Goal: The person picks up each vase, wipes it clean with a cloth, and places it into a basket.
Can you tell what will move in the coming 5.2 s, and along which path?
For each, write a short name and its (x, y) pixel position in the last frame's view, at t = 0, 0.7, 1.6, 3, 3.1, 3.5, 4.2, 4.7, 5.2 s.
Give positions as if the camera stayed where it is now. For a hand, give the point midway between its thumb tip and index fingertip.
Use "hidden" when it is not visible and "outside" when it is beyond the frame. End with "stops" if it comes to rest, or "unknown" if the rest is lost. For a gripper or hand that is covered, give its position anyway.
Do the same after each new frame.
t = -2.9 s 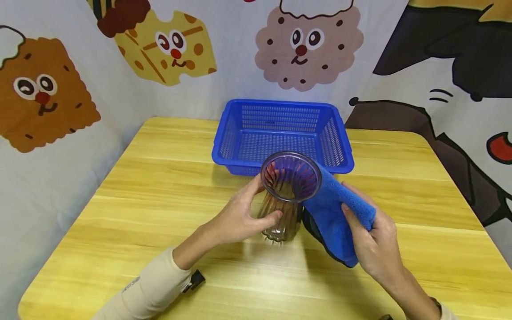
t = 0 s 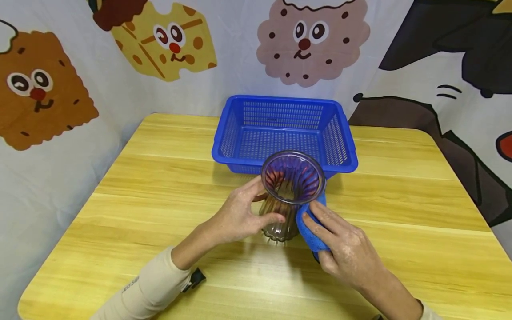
blue cleaning cloth: (310, 229) (311, 228) (319, 220) (322, 218) (322, 218) (323, 219) (331, 233) (329, 225) (321, 225)
right hand: (315, 231) (315, 235) (316, 241) (316, 242) (316, 242) (315, 239) (328, 215) (338, 207) (323, 213)

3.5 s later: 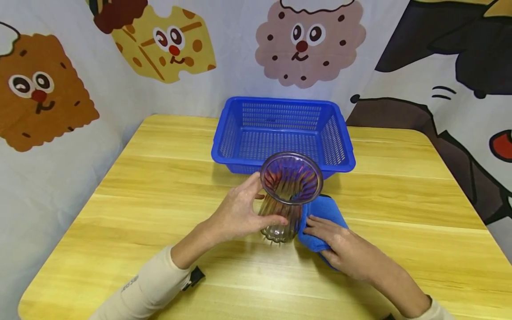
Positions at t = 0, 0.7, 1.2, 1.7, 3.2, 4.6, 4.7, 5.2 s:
blue cleaning cloth: (322, 218) (329, 231) (327, 222) (319, 223) (313, 233) stops
right hand: (313, 238) (326, 214) (335, 205) (321, 211) (319, 224) (320, 232) stops

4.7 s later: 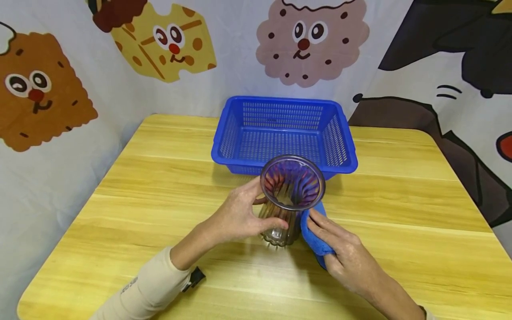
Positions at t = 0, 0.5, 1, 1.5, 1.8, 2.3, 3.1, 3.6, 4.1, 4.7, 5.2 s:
blue cleaning cloth: (314, 236) (315, 234) (318, 225) (321, 222) (322, 222) (322, 224) (322, 223) (337, 245) (330, 230) (323, 231) (320, 236)
right hand: (321, 236) (320, 237) (319, 238) (317, 241) (316, 243) (316, 244) (315, 243) (335, 217) (335, 214) (326, 220) (322, 221)

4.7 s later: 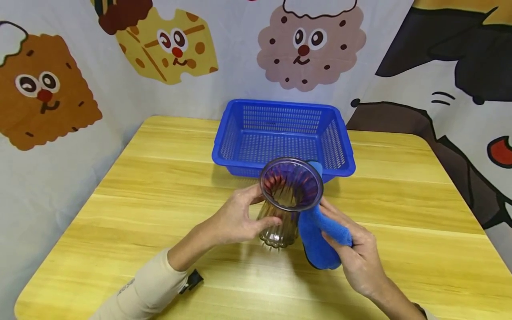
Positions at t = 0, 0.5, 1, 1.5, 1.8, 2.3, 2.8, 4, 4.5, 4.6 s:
right hand: (324, 221) (320, 222) (322, 227) (320, 227) (321, 228) (321, 229) (320, 232) (317, 234) stops

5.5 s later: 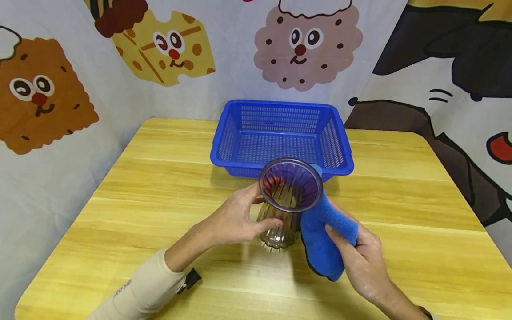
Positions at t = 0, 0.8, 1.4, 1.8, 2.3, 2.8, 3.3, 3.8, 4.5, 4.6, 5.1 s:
blue cleaning cloth: (325, 231) (319, 235) (319, 237) (319, 239) (318, 238) (317, 238) (315, 236) (315, 233) (317, 225) stops
right hand: (327, 213) (320, 224) (321, 227) (321, 230) (319, 231) (318, 233) (318, 237) stops

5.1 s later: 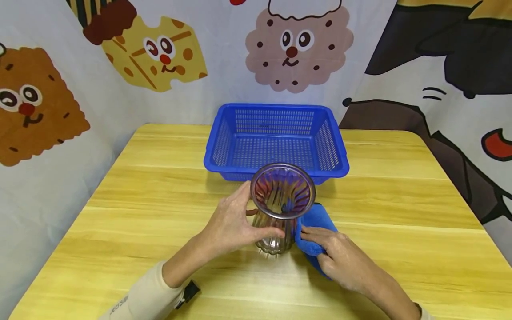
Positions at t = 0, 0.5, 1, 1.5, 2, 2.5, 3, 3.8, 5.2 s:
blue cleaning cloth: (314, 228) (315, 231) (328, 239) (319, 237) (312, 240) (313, 241) (313, 242) (315, 240) (317, 224)
right hand: (311, 241) (311, 240) (326, 219) (321, 218) (314, 223) (314, 230) (313, 235) (310, 240) (310, 243)

